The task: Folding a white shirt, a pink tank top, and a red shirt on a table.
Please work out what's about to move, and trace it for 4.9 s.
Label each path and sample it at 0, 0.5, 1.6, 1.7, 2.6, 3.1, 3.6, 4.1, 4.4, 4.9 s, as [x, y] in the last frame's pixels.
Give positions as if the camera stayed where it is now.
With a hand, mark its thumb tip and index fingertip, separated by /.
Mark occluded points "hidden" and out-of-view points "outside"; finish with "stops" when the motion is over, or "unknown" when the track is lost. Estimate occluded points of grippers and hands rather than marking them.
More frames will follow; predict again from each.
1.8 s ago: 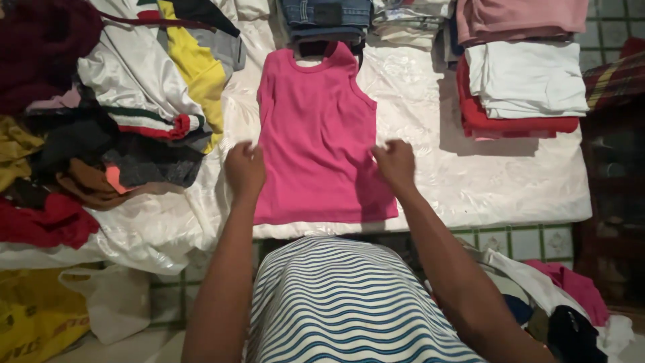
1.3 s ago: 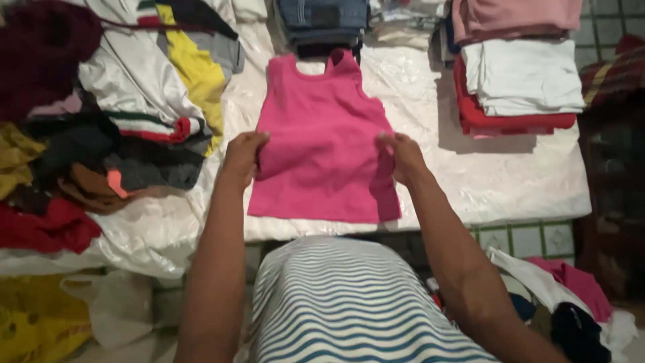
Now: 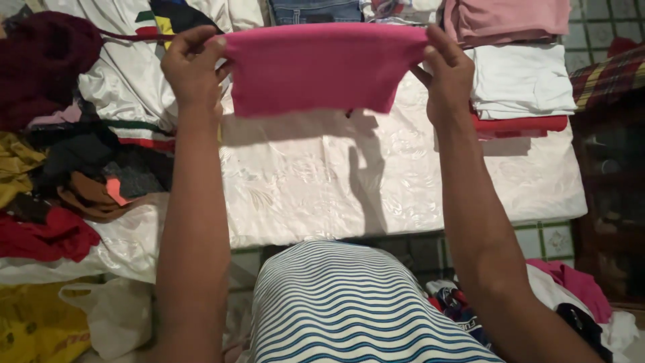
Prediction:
pink tank top: [317, 69] [326, 139] [329, 160] stops
left hand: [225, 43]/[214, 33] [263, 174]/[249, 167] [270, 178]/[258, 184] [270, 186]/[258, 187] [270, 185]/[248, 173] [273, 183]/[249, 163] [307, 189]/[291, 160] [307, 188]/[307, 170] [296, 204]/[288, 194] [275, 204]/[264, 186]
right hand: [429, 52]/[428, 29] [395, 172]/[405, 165] [393, 181]/[409, 190] [395, 185]/[408, 190] [409, 178]/[412, 182] [393, 187]/[409, 174] [366, 178]/[386, 150] [343, 191]/[340, 176] [339, 195]/[335, 172] [324, 202]/[330, 175]

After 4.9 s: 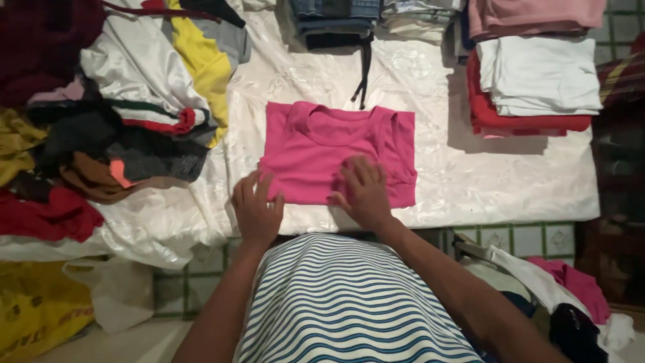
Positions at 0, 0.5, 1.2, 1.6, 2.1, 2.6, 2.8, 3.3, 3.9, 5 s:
pink tank top: [338, 154] [343, 158] [345, 160] [351, 157] [376, 174] [382, 180] [386, 177] [382, 177] [384, 176] [356, 157]
left hand: [283, 195]/[273, 176] [288, 110]/[274, 100] [293, 116]/[283, 105] [306, 104]/[302, 90] [399, 108]/[395, 108] [402, 125]/[410, 111] [395, 130]/[421, 118] [409, 131]/[414, 128] [408, 135]/[416, 129] [321, 127]/[311, 121]
right hand: [334, 196]/[342, 168] [264, 197]/[271, 187] [282, 200]/[287, 193] [314, 204]/[310, 188] [408, 213]/[403, 212] [406, 213]/[416, 211] [399, 216]/[416, 211] [412, 215]/[413, 215] [408, 213]/[415, 215] [404, 138]/[412, 133]

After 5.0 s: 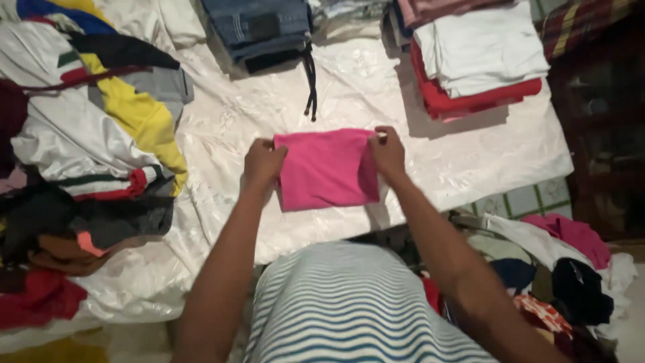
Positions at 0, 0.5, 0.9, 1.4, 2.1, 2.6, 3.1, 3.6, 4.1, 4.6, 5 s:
left hand: [285, 148]/[276, 144] [318, 173]/[302, 143] [300, 167]/[276, 142] [309, 166]/[290, 140] [322, 168]/[304, 140] [292, 169]/[269, 142] [304, 176]/[290, 148] [325, 170]/[309, 139] [281, 185]/[261, 160] [321, 183]/[312, 155] [297, 186]/[277, 157]
right hand: [371, 137]/[377, 129] [337, 169]/[347, 141] [364, 165]/[374, 137] [349, 166]/[360, 137] [334, 171]/[341, 142] [367, 163]/[380, 137] [356, 178]/[363, 149] [334, 172]/[340, 143] [375, 174]/[391, 149] [345, 175]/[354, 147] [364, 176]/[376, 149]

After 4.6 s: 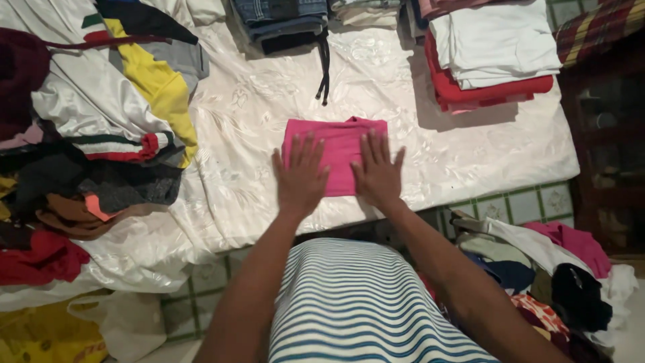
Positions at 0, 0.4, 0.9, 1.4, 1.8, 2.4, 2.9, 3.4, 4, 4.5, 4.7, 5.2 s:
pink tank top: [337, 157] [337, 157] [337, 157] [340, 161] [343, 161] [357, 173] [353, 140] [414, 111] [470, 46] [463, 38] [467, 38] [481, 47]
left hand: [330, 168]/[322, 139] [306, 169]/[288, 139] [304, 175]/[284, 148] [305, 162]/[281, 147] [303, 160]/[285, 149] [324, 168]/[309, 115] [304, 141]/[306, 125] [366, 90]/[367, 81] [416, 22]/[414, 17] [417, 25]/[400, 16] [424, 31]/[395, 17] [471, 43]/[439, 13]
right hand: [354, 163]/[365, 136] [372, 165]/[387, 139] [384, 157]/[403, 138] [373, 141]/[377, 138] [369, 135]/[366, 126] [376, 171]/[353, 166] [406, 125]/[397, 99] [469, 92]/[465, 76] [517, 18]/[508, 11] [509, 19]/[515, 0] [514, 22]/[530, 1] [476, 38]/[492, 7]

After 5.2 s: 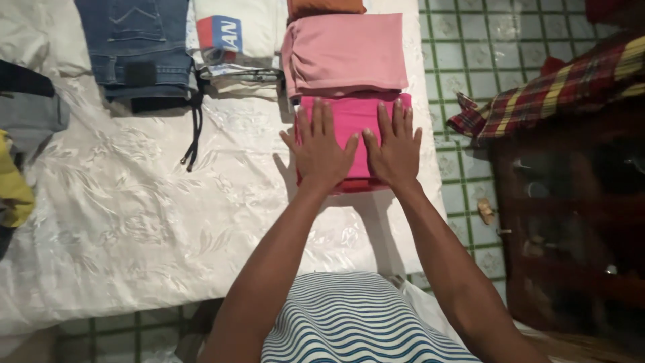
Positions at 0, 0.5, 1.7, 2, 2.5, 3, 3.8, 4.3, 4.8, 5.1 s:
left hand: [357, 137]/[326, 104] [340, 136]/[305, 107] [200, 206]/[180, 181] [156, 224]/[134, 203] [117, 250]/[95, 236] outside outside outside outside outside
right hand: [365, 131]/[382, 102] [405, 132]/[410, 113] [222, 222]/[230, 188] [181, 233]/[189, 190] [119, 252]/[102, 234] [7, 306]/outside outside outside outside [47, 233]/[44, 233]

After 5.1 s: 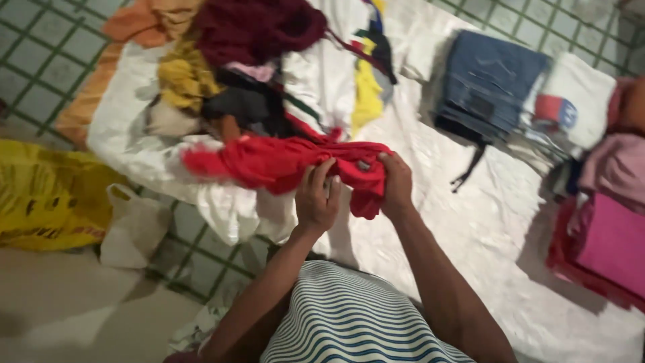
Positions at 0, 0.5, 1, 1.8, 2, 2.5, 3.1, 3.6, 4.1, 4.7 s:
red shirt: [297, 166] [388, 182] [435, 195] [496, 147] [420, 197] [418, 200] [418, 200] [420, 185] [419, 161] [427, 168]
left hand: [336, 178]/[330, 159] [380, 192]/[374, 193] [390, 203]/[389, 186] [412, 116]/[424, 108] [376, 194]/[369, 192] [385, 168]/[399, 138] [398, 161]/[398, 149] [406, 135]/[399, 134] [395, 81]/[394, 77] [394, 124]/[382, 81]
right hand: [383, 155]/[376, 153] [483, 186]/[483, 172] [555, 209]/[556, 196] [616, 208]/[625, 201] [500, 247]/[488, 250] [480, 220]/[486, 218] [449, 210]/[450, 211] [443, 210]/[443, 211] [484, 204]/[489, 195] [498, 207]/[504, 196]

